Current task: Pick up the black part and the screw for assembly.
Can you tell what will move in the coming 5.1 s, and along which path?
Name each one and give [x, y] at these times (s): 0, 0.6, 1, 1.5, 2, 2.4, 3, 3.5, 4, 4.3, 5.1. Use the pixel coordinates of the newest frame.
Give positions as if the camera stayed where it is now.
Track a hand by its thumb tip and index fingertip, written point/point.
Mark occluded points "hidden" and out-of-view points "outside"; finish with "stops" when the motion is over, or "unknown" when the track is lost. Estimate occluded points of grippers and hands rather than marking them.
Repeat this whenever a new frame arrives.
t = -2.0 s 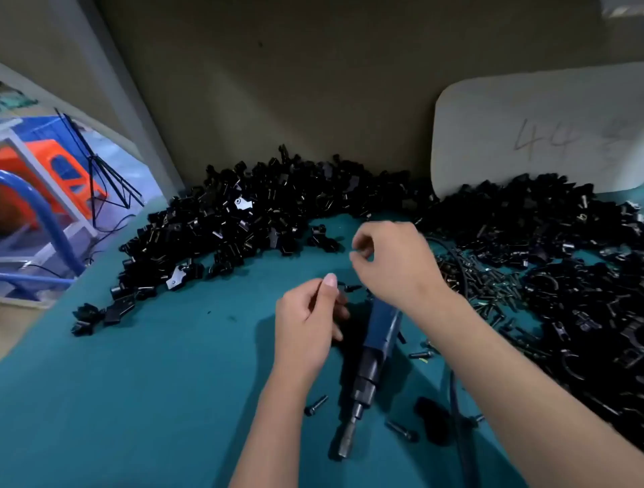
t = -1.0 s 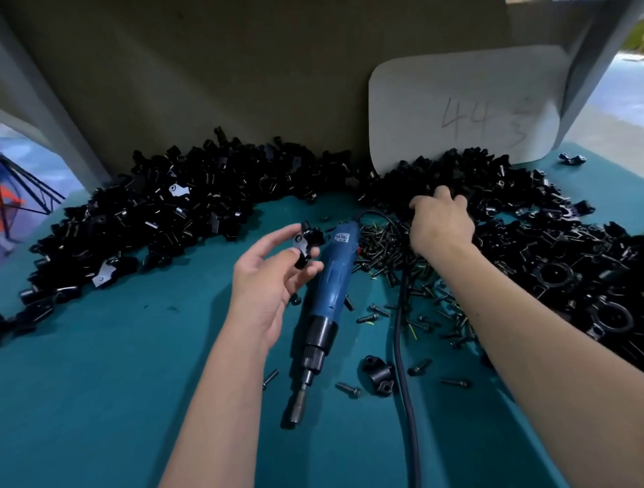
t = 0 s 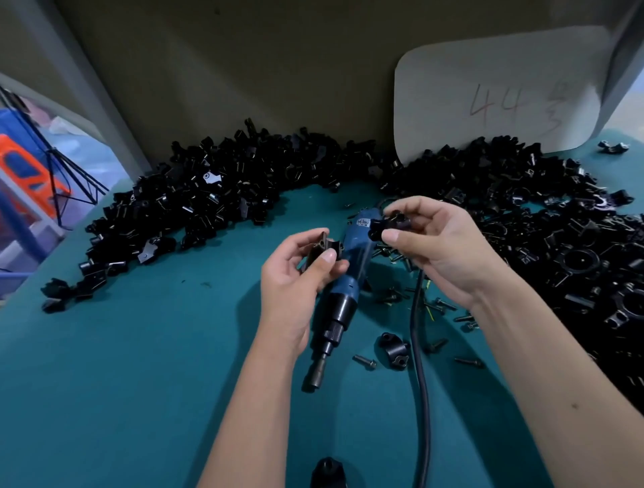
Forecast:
blue electric screwdriver: [345, 292] [345, 292] [345, 292] [345, 292] [345, 292] [345, 292] [324, 319] [328, 324] stops
black clamp bracket with tab: [324, 252] [341, 241] [356, 246] [356, 243] [363, 242] [350, 238] [323, 237] [329, 233] [340, 241] [346, 246] [335, 237]
black curved clamp half: [388, 225] [400, 219] [370, 235] [366, 238] [371, 237] [358, 233] [331, 228] [338, 229] [348, 235] [358, 236] [343, 232]
small metal screw: hidden hidden hidden hidden hidden hidden hidden [392, 223] [371, 231] [367, 234] [332, 223]
left hand: [331, 256]/[328, 234] [330, 236]/[338, 227] [361, 248]/[359, 233] [358, 244]/[358, 232] [363, 238]/[362, 234] [347, 231]/[348, 230] [322, 226]/[321, 226] [329, 226]/[325, 226] [346, 238]/[339, 230] [359, 247]/[351, 235] [340, 236]/[331, 228]
right hand: [386, 240]/[384, 214] [402, 216]/[399, 218] [378, 225]/[361, 215] [376, 252]/[367, 227] [438, 232]/[437, 230] [438, 227]/[415, 218] [347, 265]/[341, 250] [399, 227]/[406, 231] [370, 238]/[369, 226] [376, 243]/[375, 237] [373, 206]/[374, 260]

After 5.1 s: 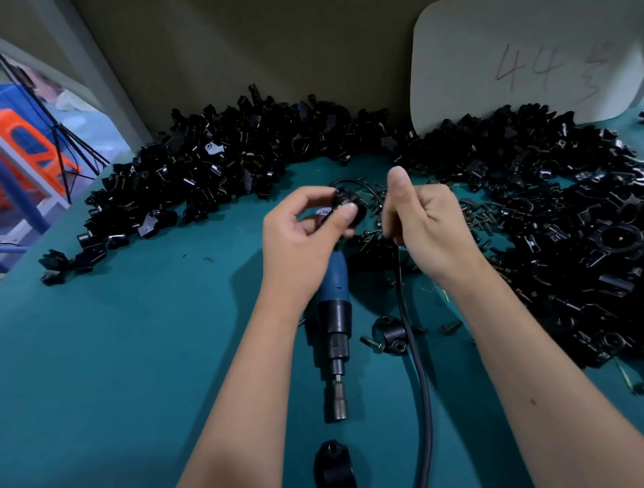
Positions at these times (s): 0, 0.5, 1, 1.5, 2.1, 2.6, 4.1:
black clamp bracket with tab: [344, 209] [306, 200] [338, 203] [340, 205] [307, 198] [336, 204] [348, 203]
black curved clamp half: [353, 203] [312, 192] [347, 197] [349, 199] [314, 190] [345, 198] [356, 197]
small metal screw: [341, 193] [295, 184] [334, 186] [335, 187] [295, 183] [332, 188] [345, 185]
small metal screw: hidden [374, 221] [371, 191] [366, 193] [354, 349] stops
left hand: [350, 207]/[340, 199] [318, 199]/[305, 199] [358, 218]/[340, 202] [357, 220]/[340, 205] [323, 206]/[308, 199] [350, 222]/[332, 205] [362, 219]/[350, 205]
right hand: [387, 174]/[386, 234] [370, 227]/[375, 224] [374, 188]/[373, 175] [378, 195]/[374, 180] [362, 267]/[362, 259] [382, 186]/[369, 197] [367, 180]/[376, 205]

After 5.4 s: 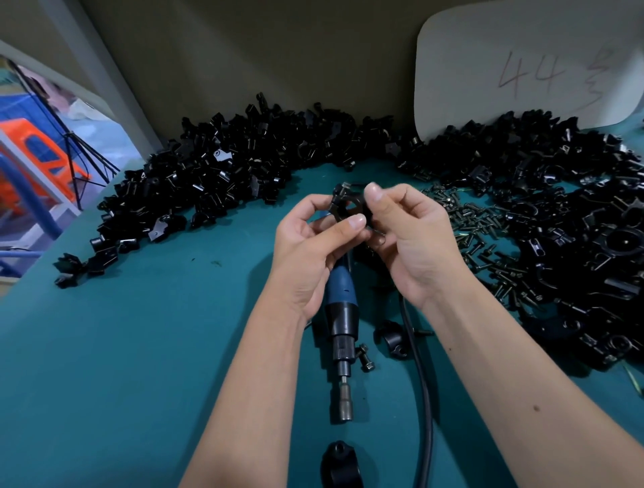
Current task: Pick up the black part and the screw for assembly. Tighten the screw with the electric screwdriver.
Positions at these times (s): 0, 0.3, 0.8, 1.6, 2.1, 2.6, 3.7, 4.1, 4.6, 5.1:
blue electric screwdriver: [342, 304] [342, 304] [342, 304] [342, 304] [342, 304] [333, 299] [503, 190] [505, 191] [507, 189] [499, 191]
black clamp bracket with tab: [350, 206] [350, 207] [358, 209] [367, 212] [364, 211] [289, 230] [335, 247] [345, 254] [349, 256] [351, 256]
black curved clamp half: [359, 201] [358, 202] [366, 203] [372, 207] [369, 206] [298, 221] [343, 248] [353, 255] [357, 261] [358, 262]
small metal screw: [344, 189] [346, 191] [353, 192] [364, 199] [359, 200] hidden [332, 229] [343, 237] stops
small metal screw: [372, 221] [371, 224] hidden hidden hidden [313, 225] [354, 253] [365, 260] [370, 264] [370, 263]
left hand: [363, 221]/[347, 207] [363, 224]/[348, 211] [355, 211]/[353, 207] [375, 224]/[367, 211] [369, 223]/[357, 212] [285, 198]/[290, 220] [350, 240]/[341, 249] [358, 252]/[348, 257] [364, 254]/[344, 260] [366, 252]/[348, 267]
right hand: [369, 193]/[369, 204] [358, 197]/[371, 212] [369, 193]/[359, 181] [369, 188]/[394, 212] [368, 185]/[376, 207] [302, 270]/[354, 235] [511, 115]/[511, 148] [516, 125]/[520, 152] [503, 141]/[518, 154] [501, 141]/[518, 157]

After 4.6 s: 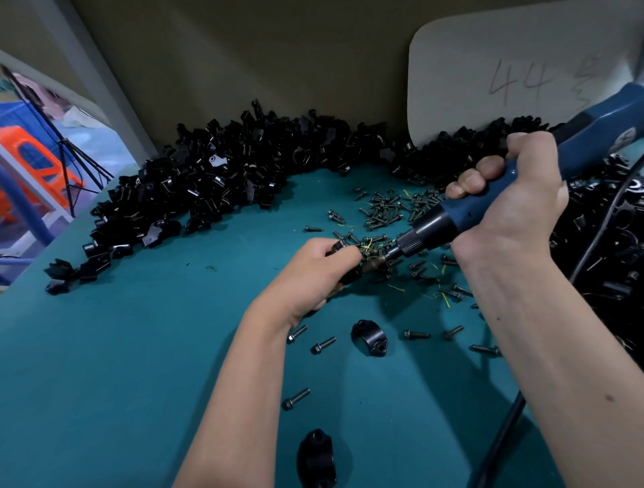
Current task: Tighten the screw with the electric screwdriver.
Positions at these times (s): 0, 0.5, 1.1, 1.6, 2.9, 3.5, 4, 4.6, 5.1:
right hand: [494, 144]/[509, 157] [492, 145]/[508, 160] [513, 124]/[517, 148] unknown

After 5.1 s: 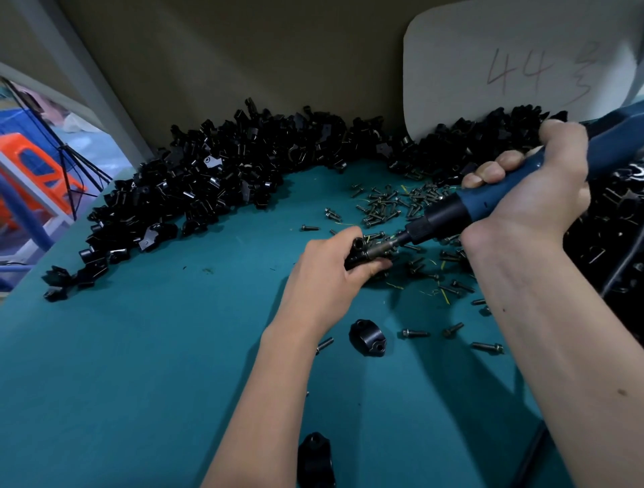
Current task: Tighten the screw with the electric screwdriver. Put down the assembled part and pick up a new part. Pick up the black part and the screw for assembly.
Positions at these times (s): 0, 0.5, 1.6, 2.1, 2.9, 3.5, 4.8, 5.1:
black curved clamp half: hidden hidden hidden hidden hidden [405, 149] [403, 196] [399, 192]

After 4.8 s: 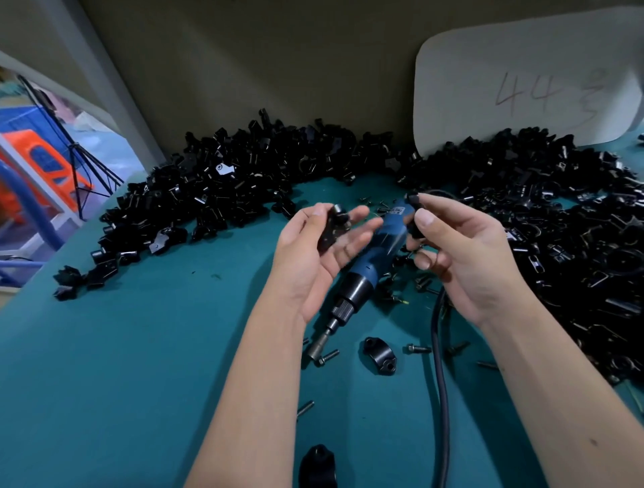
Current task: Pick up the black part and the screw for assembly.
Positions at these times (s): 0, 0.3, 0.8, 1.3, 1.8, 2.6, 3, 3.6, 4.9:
blue electric screwdriver: [362, 277] [362, 277] [362, 277] [362, 277] [362, 277] [362, 277] [362, 277] [362, 277] [384, 314]
black clamp bracket with tab: [333, 226] [330, 228] [361, 228] [370, 228] [365, 221] [372, 231] [361, 232] stops
black curved clamp half: [415, 214] [411, 211] [423, 217] [417, 211] [378, 208] [383, 212] [372, 216] stops
left hand: [327, 210]/[335, 212] [313, 218]/[326, 222] [381, 240]/[361, 211] [367, 217]/[375, 211] [373, 214]/[373, 214] [376, 223]/[376, 214] [363, 220]/[362, 215] [368, 218]/[359, 218] [367, 218]/[359, 219]
right hand: [419, 215]/[413, 198] [412, 230]/[412, 199] [422, 211]/[411, 193] [419, 220]/[411, 202] [385, 220]/[381, 203] [388, 218]/[393, 205] [376, 232]/[380, 209] [476, 215]/[472, 208] [435, 220]/[435, 218]

